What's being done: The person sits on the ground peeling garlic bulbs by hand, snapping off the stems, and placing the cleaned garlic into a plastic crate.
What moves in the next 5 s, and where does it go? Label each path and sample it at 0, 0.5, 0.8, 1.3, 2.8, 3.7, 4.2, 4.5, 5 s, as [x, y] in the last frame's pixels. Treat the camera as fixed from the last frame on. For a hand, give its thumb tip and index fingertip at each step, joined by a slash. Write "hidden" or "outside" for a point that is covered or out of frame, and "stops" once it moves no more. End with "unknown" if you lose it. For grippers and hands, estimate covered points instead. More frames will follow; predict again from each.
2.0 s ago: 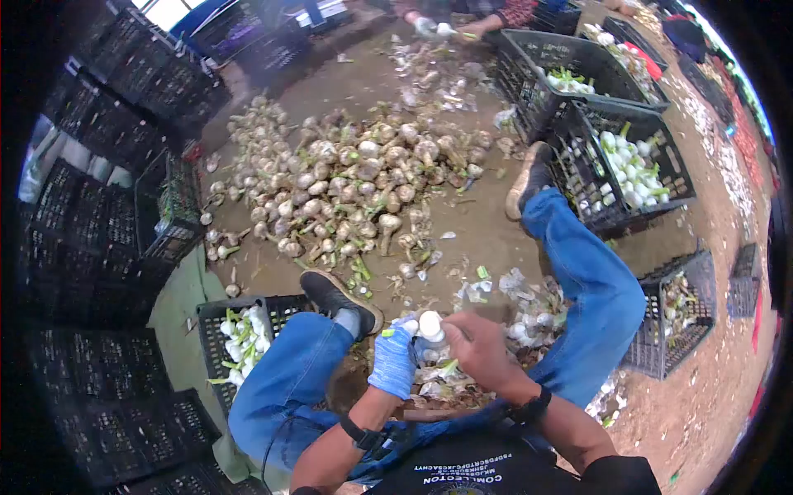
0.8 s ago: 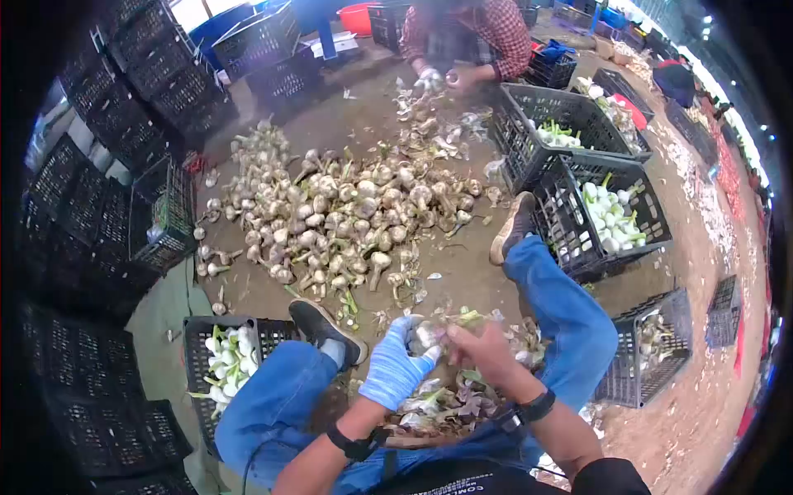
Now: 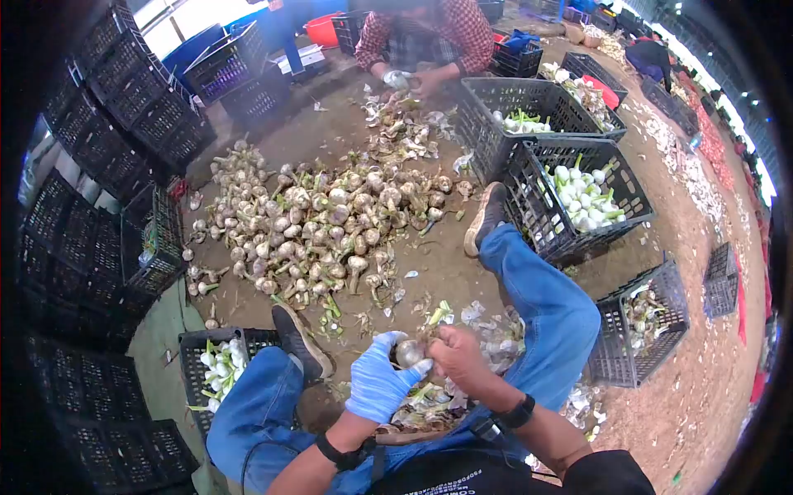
garlic bulb with green stem: [410, 353] [403, 345] [399, 344] [400, 340] [369, 349] [370, 357] [330, 357] [332, 361] [229, 355]
left hand: [420, 362]/[399, 339] [414, 348]/[403, 335] [381, 332]/[409, 342] [386, 331]/[388, 328] [358, 337]/[358, 314] [358, 343]/[365, 318] [309, 347]/[326, 302] [318, 343]/[328, 313] [217, 335]/[214, 324]
right hand: [428, 342]/[433, 356] [417, 331]/[422, 347] [408, 333]/[413, 350] [415, 336]/[417, 349] [379, 360]/[381, 352] [392, 354]/[396, 351] [365, 355]/[372, 360] [344, 354]/[354, 359] [381, 321]/[390, 322]

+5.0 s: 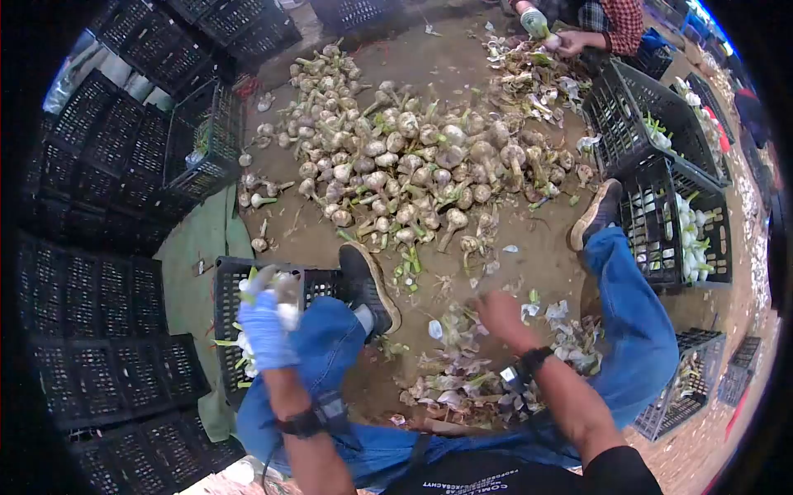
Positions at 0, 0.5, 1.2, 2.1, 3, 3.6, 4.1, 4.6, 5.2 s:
garlic bulb with long green stem: [468, 245] [467, 258] [513, 353] hidden [512, 369] [517, 371] [541, 371] [480, 374] [492, 376]
left hand: [275, 288]/[272, 268] [353, 274]/[347, 255] [514, 372]/[489, 322] [498, 389]/[494, 366] [496, 354]/[500, 328] [520, 345]/[525, 337] [524, 355]/[523, 355] [467, 355]/[487, 325] [480, 352]/[496, 333]
right hand: [476, 301]/[483, 303] [472, 271]/[481, 269] [539, 329]/[540, 344] [513, 357]/[512, 356] [519, 369]/[521, 369] [536, 360]/[529, 351] [532, 395]/[540, 376] [505, 390]/[522, 360] [500, 382]/[499, 374]

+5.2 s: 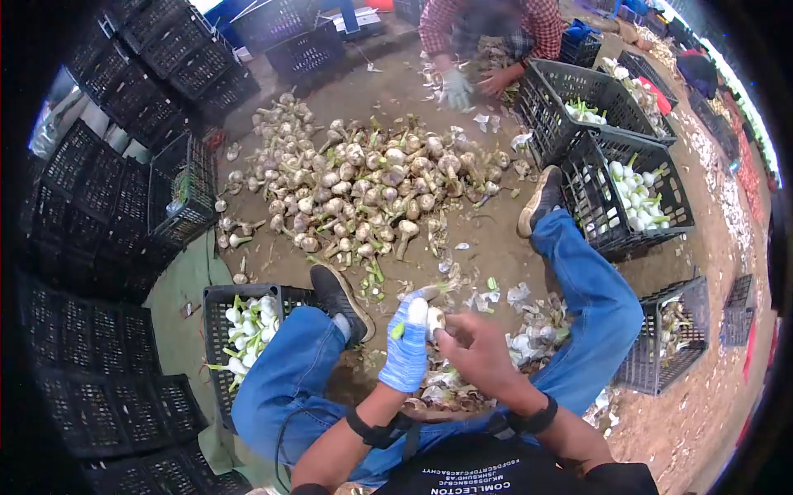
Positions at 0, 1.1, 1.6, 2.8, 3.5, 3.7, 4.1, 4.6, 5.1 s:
garlic bulb with long green stem: [432, 323] [436, 323] [438, 330] [438, 333] stops
left hand: [417, 302]/[435, 294] [427, 306]/[434, 295] [433, 321]/[439, 297] [430, 317]/[441, 313] [438, 323]/[445, 303] [445, 327]/[444, 300] [448, 338]/[451, 303] stops
right hand: [446, 333]/[446, 329] [452, 337]/[462, 334] [475, 315]/[480, 311] [471, 324]/[473, 319] [456, 334]/[454, 331] [457, 334]/[456, 333] [461, 338]/[458, 342] stops

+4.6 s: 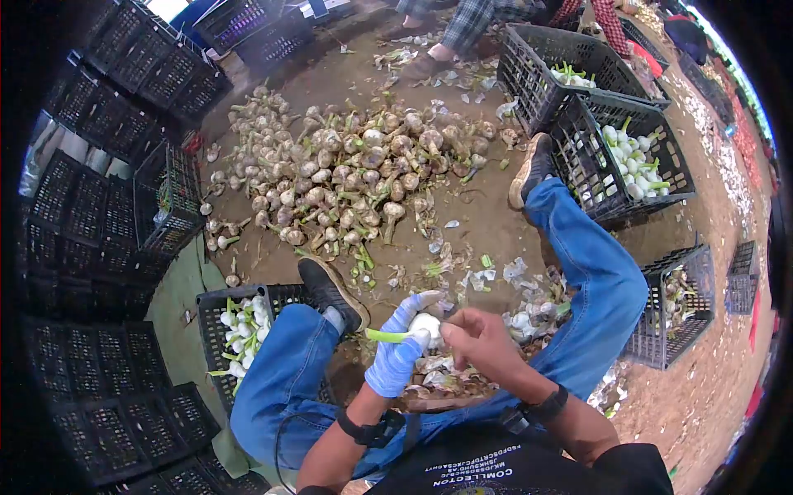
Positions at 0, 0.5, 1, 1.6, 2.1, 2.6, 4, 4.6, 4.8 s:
garlic bulb with long green stem: [428, 330] [429, 329] [420, 325] [257, 312] hidden hidden hidden hidden hidden
large garlic bulb with thick stem: [393, 212] [393, 212] [393, 212] [393, 212] [423, 233] [466, 266] [490, 267] [482, 269] [481, 269]
left hand: [427, 333]/[434, 297] [435, 331]/[436, 300] [422, 323]/[428, 298] [252, 317]/[230, 321] [324, 270]/[317, 256] [493, 271]/[495, 257] [566, 326]/[556, 289] [528, 291]/[527, 274] [569, 321]/[550, 271]
right hand: [447, 331]/[445, 337] [447, 328]/[450, 333] [442, 333]/[446, 328] [411, 256]/[404, 248] [405, 233]/[408, 232] [508, 253]/[510, 272] [531, 274]/[522, 268] [539, 273]/[511, 269] [516, 255]/[509, 256]

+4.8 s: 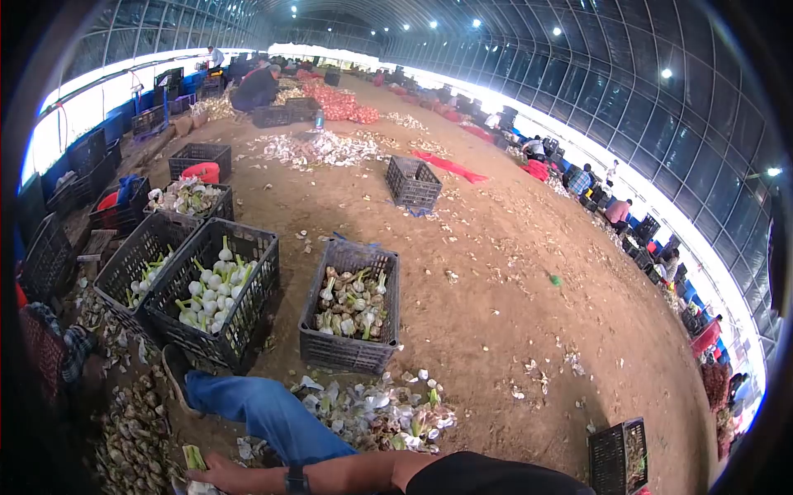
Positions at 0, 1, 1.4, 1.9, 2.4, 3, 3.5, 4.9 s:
large garlic bulb with thick stem: [202, 488] outside outside outside outside outside outside outside
left hand: [203, 490]/[180, 475] outside outside outside outside outside outside outside
right hand: [186, 471]/[201, 465] [191, 493]/[203, 484] [190, 492]/[196, 483] outside outside outside outside outside

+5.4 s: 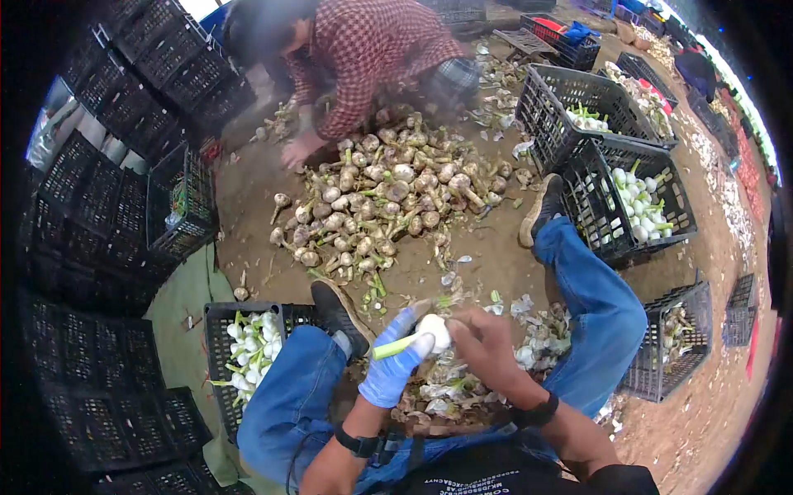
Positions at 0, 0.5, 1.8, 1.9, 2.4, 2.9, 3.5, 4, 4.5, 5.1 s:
large garlic bulb with thick stem: [432, 334] [397, 337] hidden hidden hidden hidden hidden hidden hidden hidden
garlic bulb with dry brown stem: hidden hidden hidden hidden hidden [449, 228] [456, 253] [428, 321] [433, 326] [433, 334]
left hand: [432, 338]/[428, 307] [371, 332]/[396, 312] [421, 324]/[421, 309] [420, 321]/[423, 311] [401, 313]/[404, 306] [391, 315]/[396, 306] [384, 307]/[382, 293] [416, 328]/[414, 302] [448, 346]/[421, 307] [446, 348]/[418, 318]
right hand: [451, 328]/[447, 324] [448, 324]/[445, 313] [505, 219]/[502, 224] [461, 226]/[467, 224] [455, 218]/[461, 227] [465, 231]/[471, 233] [474, 230]/[467, 228] [463, 292]/[456, 289] [459, 317]/[459, 331] [454, 320]/[457, 333]

